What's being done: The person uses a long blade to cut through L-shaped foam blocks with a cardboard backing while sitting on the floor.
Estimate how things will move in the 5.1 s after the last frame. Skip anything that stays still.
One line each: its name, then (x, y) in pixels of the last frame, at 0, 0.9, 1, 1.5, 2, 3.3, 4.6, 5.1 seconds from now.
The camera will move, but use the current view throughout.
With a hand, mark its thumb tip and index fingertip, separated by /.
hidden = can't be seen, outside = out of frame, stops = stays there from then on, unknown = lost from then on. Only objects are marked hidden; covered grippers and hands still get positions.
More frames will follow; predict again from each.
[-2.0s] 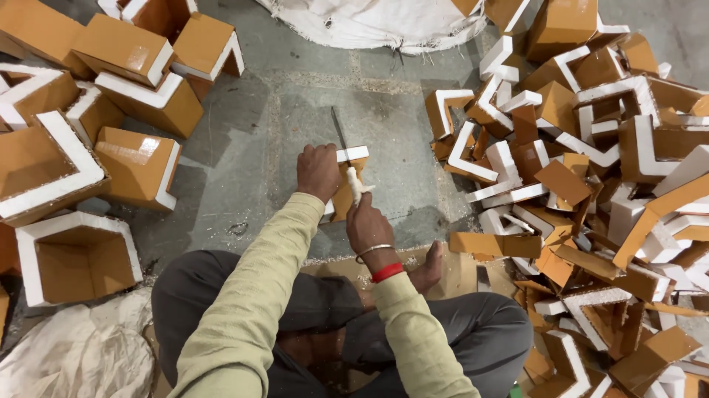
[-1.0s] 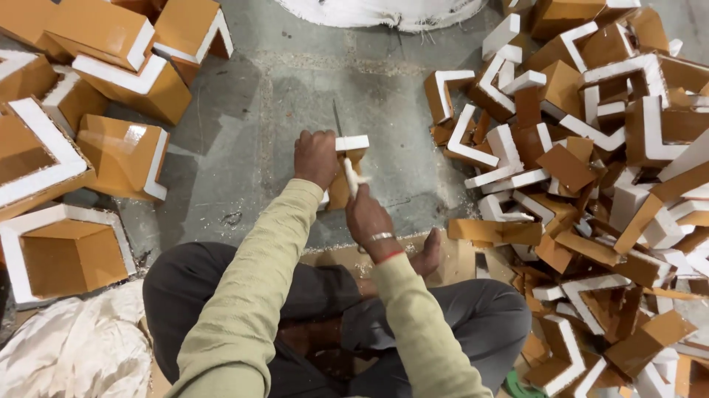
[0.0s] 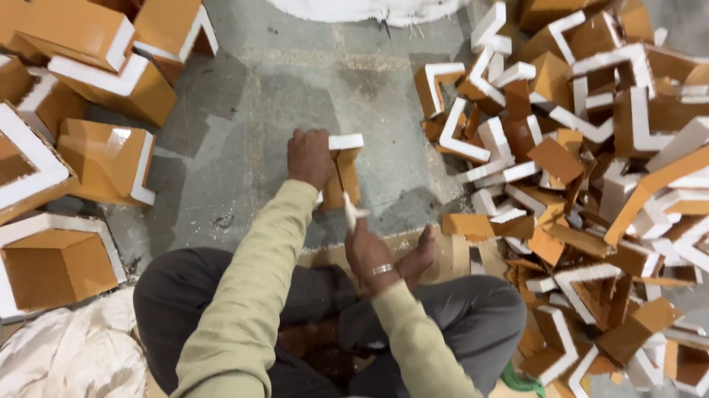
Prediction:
long knife with white handle: (346, 195) (335, 171) (335, 171) (344, 204) (347, 208) (361, 211) (343, 172) (339, 173)
L-shaped foam block with cardboard backing: (339, 171) (337, 165) (335, 164) (334, 172) (332, 164) (325, 163) (324, 148) (324, 149)
left hand: (322, 148)/(325, 140) (324, 158)/(320, 133) (320, 151)/(321, 137) (316, 150)/(316, 141) (315, 146)/(310, 137) (306, 116)/(291, 116) (323, 170)/(320, 156) (320, 166)/(320, 156)
right hand: (349, 222)/(358, 215) (342, 203)/(349, 198) (343, 204)/(350, 199) (350, 240)/(361, 234) (353, 244)/(365, 238) (373, 257)/(384, 249) (351, 212)/(363, 205) (348, 211)/(358, 206)

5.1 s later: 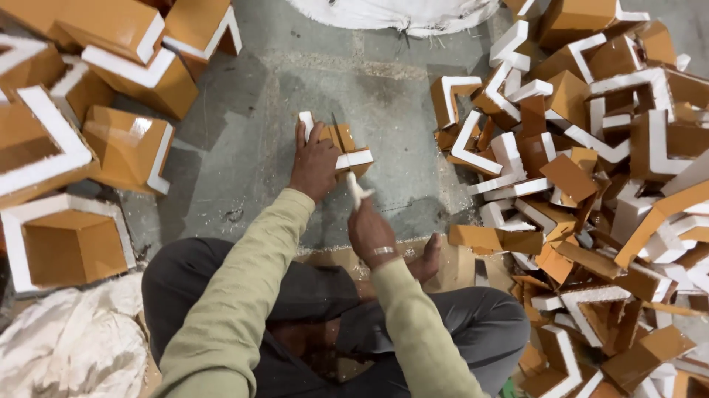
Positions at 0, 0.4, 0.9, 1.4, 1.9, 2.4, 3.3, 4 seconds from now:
long knife with white handle: (350, 175) (355, 198) (349, 198) (349, 196) (358, 198) (366, 212) (360, 192) (359, 186)
L-shaped foam block with cardboard backing: (338, 149) (339, 145) (341, 146) (342, 146) (345, 181) (352, 176) (351, 162) (353, 150)
left hand: (332, 166)/(333, 155) (333, 170)/(333, 155) (332, 165)/(335, 155) (333, 167)/(337, 154) (350, 191)/(334, 161) (394, 153)/(357, 147) (381, 130)/(348, 133) (384, 124)/(350, 129)
right hand: (356, 213)/(366, 208) (360, 236)/(372, 226) (354, 235)/(365, 228) (354, 234)/(365, 229) (362, 231)/(372, 223) (373, 252)/(383, 243) (366, 227)/(377, 222) (368, 220)/(376, 219)

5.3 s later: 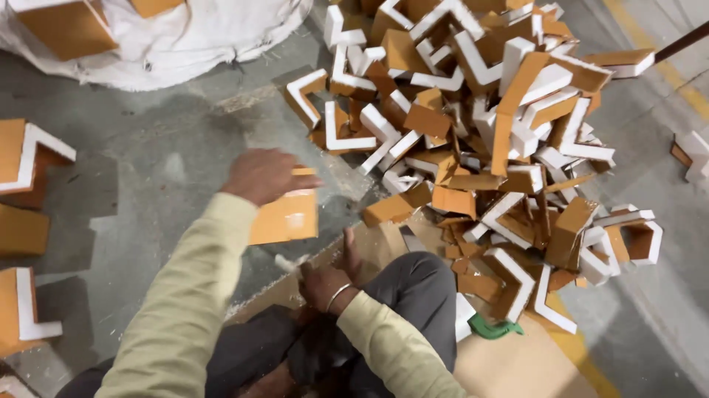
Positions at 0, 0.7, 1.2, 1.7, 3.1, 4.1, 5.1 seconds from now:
long knife with white handle: (284, 263) (281, 253) (273, 250) (275, 239) (429, 20) (450, 50) (505, 49)
L-shaped foam block with cardboard backing: (284, 212) (220, 219) outside outside stops
L-shaped foam block with cardboard backing: (403, 53) (403, 53) (403, 53) (403, 53) (401, 34) (367, 74) (215, 208)
left hand: (322, 185)/(299, 179) (229, 184)/(198, 179) outside outside (258, 224)/(254, 218) (272, 209)/(255, 188) (214, 236)/(152, 192)
right hand: (301, 286)/(306, 273) (309, 274)/(314, 264) (303, 269)/(310, 258) (301, 272)/(303, 251) (410, 37)/(406, 41) (419, 99)/(417, 91) (493, 80)/(509, 76)

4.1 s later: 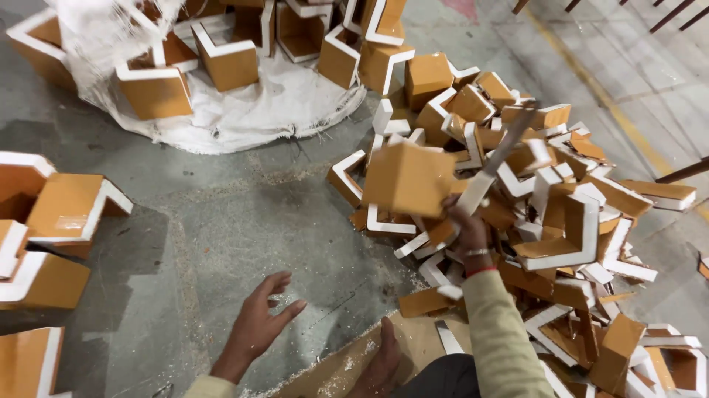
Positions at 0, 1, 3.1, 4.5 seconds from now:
long knife with white handle: (489, 172) (542, 183) (407, 222) (385, 262)
L-shaped foam block with cardboard backing: (409, 179) (262, 307) hidden (258, 336)
left hand: (306, 303)/(289, 275) (246, 328)/(196, 274) unknown
right hand: (455, 209)/(454, 201) (530, 207)/(545, 205) (397, 251)/(397, 247) (388, 298)/(389, 296)

